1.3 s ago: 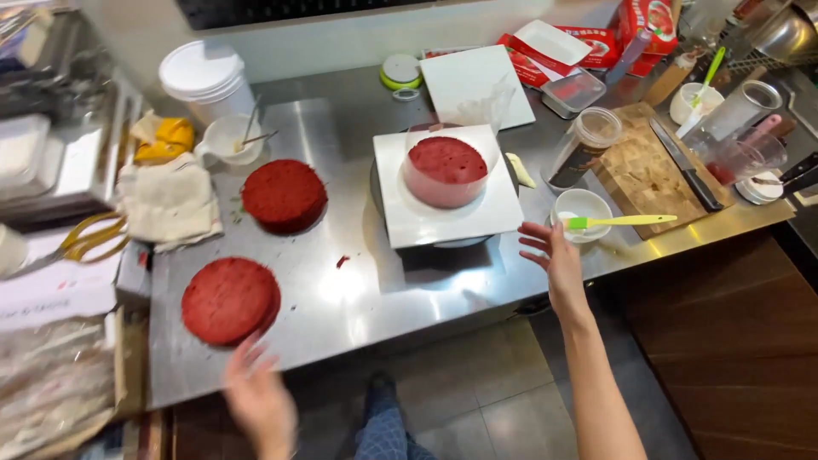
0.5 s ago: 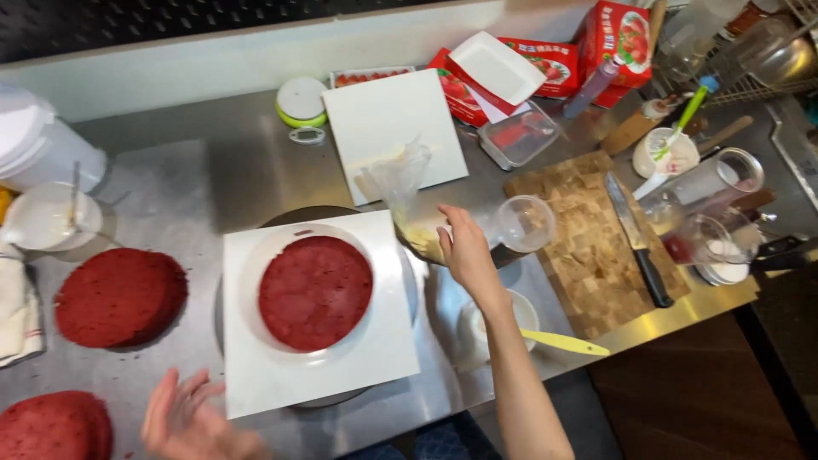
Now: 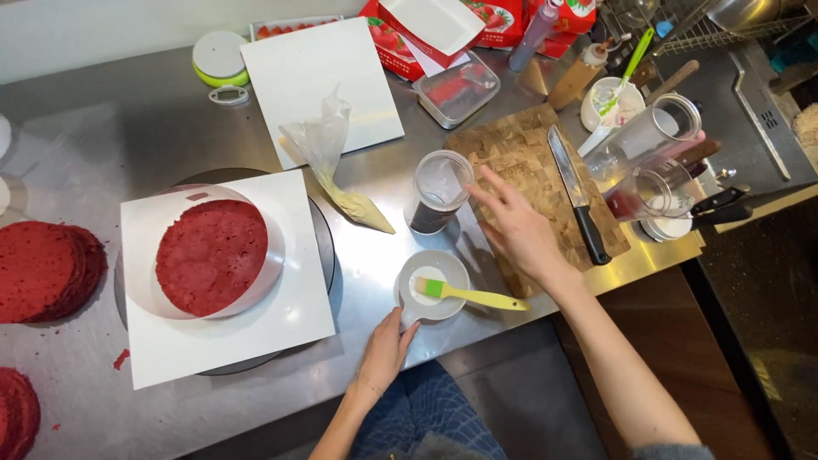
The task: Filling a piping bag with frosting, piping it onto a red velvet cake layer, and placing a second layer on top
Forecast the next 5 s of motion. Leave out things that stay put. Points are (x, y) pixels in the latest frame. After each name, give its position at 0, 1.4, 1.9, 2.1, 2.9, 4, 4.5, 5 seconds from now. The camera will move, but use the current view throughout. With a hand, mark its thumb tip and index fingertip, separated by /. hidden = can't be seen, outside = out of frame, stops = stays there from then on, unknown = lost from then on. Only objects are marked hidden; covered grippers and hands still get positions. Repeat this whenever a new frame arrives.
white plastic measuring cup: (432, 285) (528, 128) stops
yellow-green pastry brush: (473, 295) (571, 127) stops
tall clear jar with dark label: (438, 192) (551, 218) (429, 252) (602, 216) stops
steel refrigerator door: hidden hidden hidden hidden (625, 395) (656, 338) (665, 338) (655, 348)
steel bowl of frosting: hidden hidden hidden hidden (466, 272) (462, 283) (481, 305) hidden
wooden-handled spatula: hidden hidden hidden hidden hidden (464, 298) (495, 321) hidden
left hand: (420, 328)/(409, 319) (500, 154)/(478, 138) (463, 367)/(461, 363) (462, 363)/(445, 351) (495, 377)/(500, 375) (439, 289)/(424, 293) (465, 320)/(454, 321) unknown
right hand: (495, 223)/(476, 188) (582, 245)/(592, 235) (445, 282)/(451, 266) (510, 318)/(520, 300) (634, 367)/(671, 375) (686, 340)/(710, 351) (686, 332)/(711, 348) (680, 358)/(708, 353)

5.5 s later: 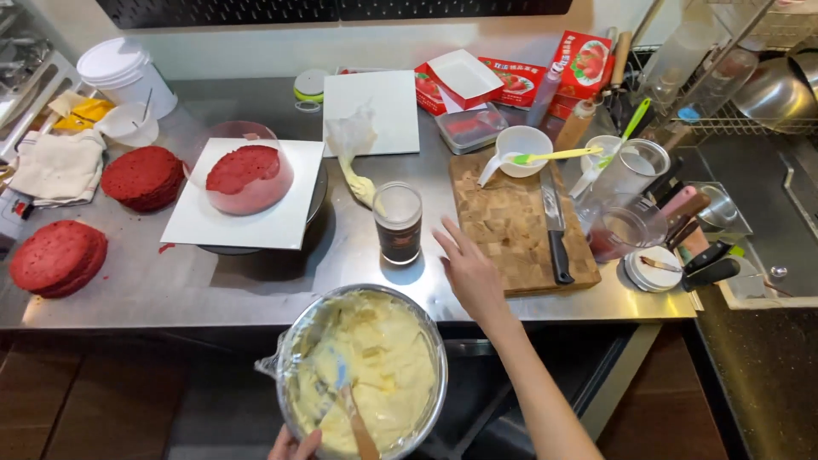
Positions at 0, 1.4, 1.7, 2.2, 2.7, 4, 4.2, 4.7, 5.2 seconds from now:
wooden-handled spatula: hidden (447, 211) (446, 219) (412, 201) (439, 223) (545, 194) (480, 212) (444, 238) (456, 216)
clear plastic wrap: hidden (391, 197) (403, 200) (400, 180) stops
clear piping bag: (351, 153) (351, 153) (351, 153) (351, 153) (351, 153) (351, 153) (351, 153) (347, 139) outside
right hand: (460, 261)/(454, 243) (471, 235)/(471, 215) (470, 226)/(469, 216) (460, 199)/(461, 192) (478, 223)/(486, 216) (577, 235)/(557, 250) (533, 231)/(527, 249) (469, 247)/(482, 240) (557, 134)/(556, 122)

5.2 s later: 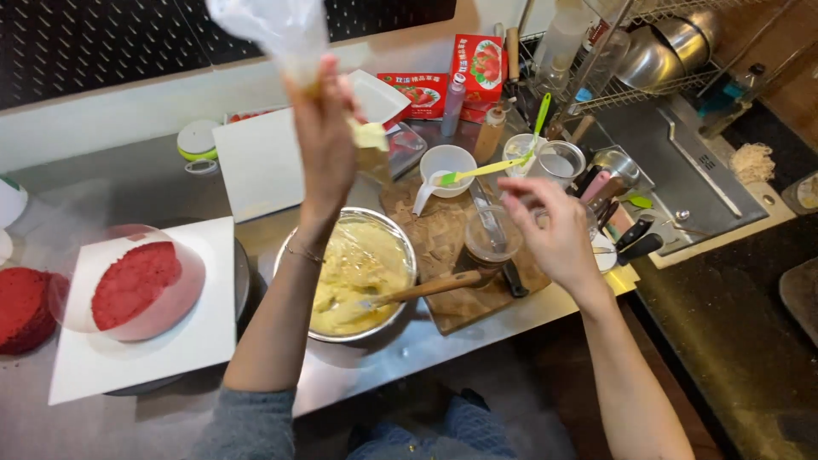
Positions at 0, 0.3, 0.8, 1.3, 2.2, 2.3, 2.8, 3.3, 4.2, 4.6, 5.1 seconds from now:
wooden-handled spatula: (415, 291) (415, 291) (415, 291) (382, 278) (422, 255) (422, 255) (422, 255) (422, 255) (358, 279) (374, 322) (370, 342)
clear piping bag: (307, 64) (532, 128) (557, 184) (546, 205) (505, 244) (525, 250) (508, 273) (465, 278) stops
left hand: (331, 90)/(331, 77) (518, 156)/(520, 151) (513, 213)/(498, 183) (419, 249)/(417, 256) (485, 254)/(477, 247) (488, 260)/(483, 254) (439, 288)/(437, 295) (416, 304)/(430, 310) (305, 337)/(301, 332) (296, 332)/(289, 320) (296, 333)/(293, 320)
right hand: (502, 210)/(496, 193) (516, 211)/(517, 158) (492, 240)/(486, 209) (493, 224)/(480, 235) (505, 257)/(480, 231) (542, 235)/(494, 205) (509, 214)/(501, 218) (490, 250)/(485, 255) (416, 255)/(405, 244) (429, 320)/(446, 323) (420, 341)/(413, 356)

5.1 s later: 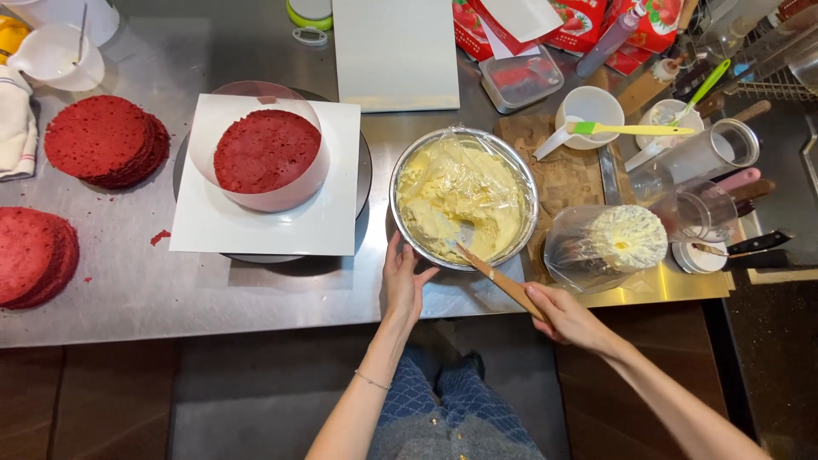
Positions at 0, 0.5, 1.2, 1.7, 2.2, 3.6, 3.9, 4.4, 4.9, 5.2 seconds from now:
steel bowl of frosting: (463, 198) (459, 199) (459, 199) (459, 199) (456, 195) (468, 193) (471, 171) (480, 167) stops
wooden-handled spatula: (498, 279) (681, 283) (742, 298) (681, 278) (540, 252) (469, 261) (501, 251) (670, 284) (803, 311) (599, 244)
clear plastic wrap: (468, 175) (468, 175) (468, 175) (468, 175) (462, 170) (480, 100) stops
left hand: (403, 246)/(396, 231) (511, 280)/(511, 272) (532, 244)/(536, 254) (472, 273)/(478, 272) (425, 149)/(425, 140) (396, 247)/(403, 230) (406, 237)/(407, 219) (530, 240)/(534, 246) (521, 235)/(529, 233) (514, 243)/(536, 240)
right hand: (529, 289)/(512, 300) (685, 349)/(661, 330) (798, 341)/(808, 321) (770, 316)/(771, 293) (583, 282)/(588, 272) (492, 284)/(483, 297) (538, 303)/(515, 304) (700, 340)/(708, 322) outside (657, 294)/(659, 273)

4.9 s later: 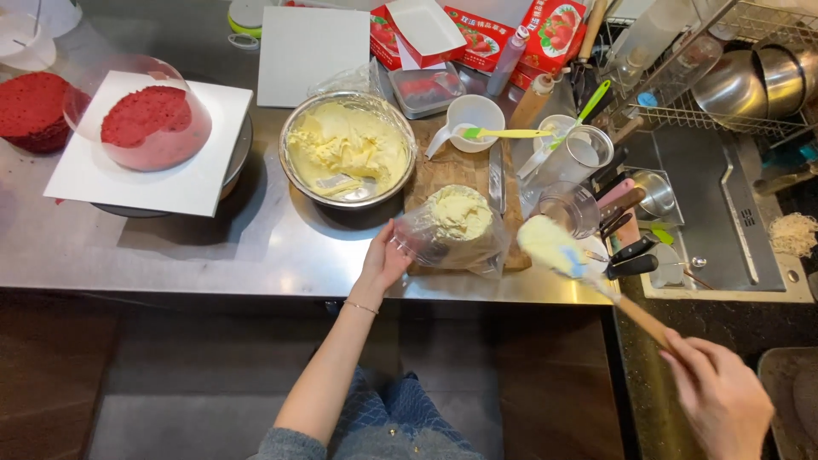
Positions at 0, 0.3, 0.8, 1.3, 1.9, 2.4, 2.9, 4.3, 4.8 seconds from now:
wooden-handled spatula: (611, 294) (394, 205) (362, 198) stops
clear piping bag: (454, 224) (456, 223) (452, 227) (449, 213) (498, 128) (528, 36) (115, 134) outside outside
white square cake board: (151, 142) (151, 142) (151, 142) (151, 142) (151, 142) (151, 142) (151, 142) (151, 142) (164, 153)
red velvet cake layer with clear collar: (147, 119) (147, 119) (147, 119) (147, 119) (147, 119) (147, 119) (147, 119) (147, 119) (162, 130)
left hand: (396, 222)/(407, 222) (397, 232)/(419, 232) (398, 238)/(417, 243) (398, 209)/(417, 206) (408, 82)/(424, 63) (548, 21)/outside outside outside (47, 139)/(91, 153)
right hand: (654, 352)/(662, 332) (454, 259)/(457, 239) (424, 265)/(421, 264) (503, 233)/(502, 239) (663, 71)/(632, 98) outside outside/(94, 40) outside (31, 21)/(56, 49)

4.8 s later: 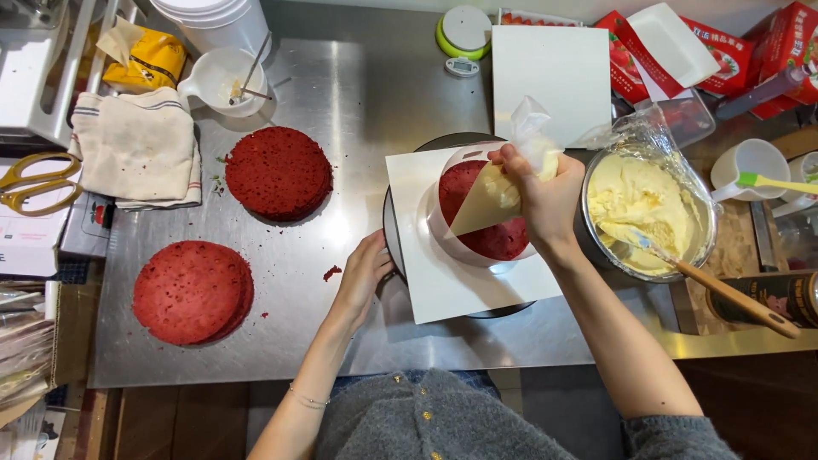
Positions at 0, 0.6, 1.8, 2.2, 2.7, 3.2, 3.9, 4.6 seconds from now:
clear piping bag: (502, 185) (487, 191) (488, 186) (486, 188) (487, 191) (493, 185) (490, 177) (486, 171)
left hand: (379, 234)/(384, 231) (398, 286)/(399, 278) (380, 280)/(393, 270) (397, 300)/(410, 284) (377, 280)/(391, 264) (371, 283)/(391, 273) (361, 279)/(380, 266) (358, 274)/(380, 264)
right hand: (492, 143)/(497, 167) (491, 149)/(494, 182) (498, 141)/(497, 173) (497, 141)/(497, 171) (500, 142)/(500, 170) (516, 139)/(511, 165) (511, 129)/(508, 155) (516, 120)/(509, 147)

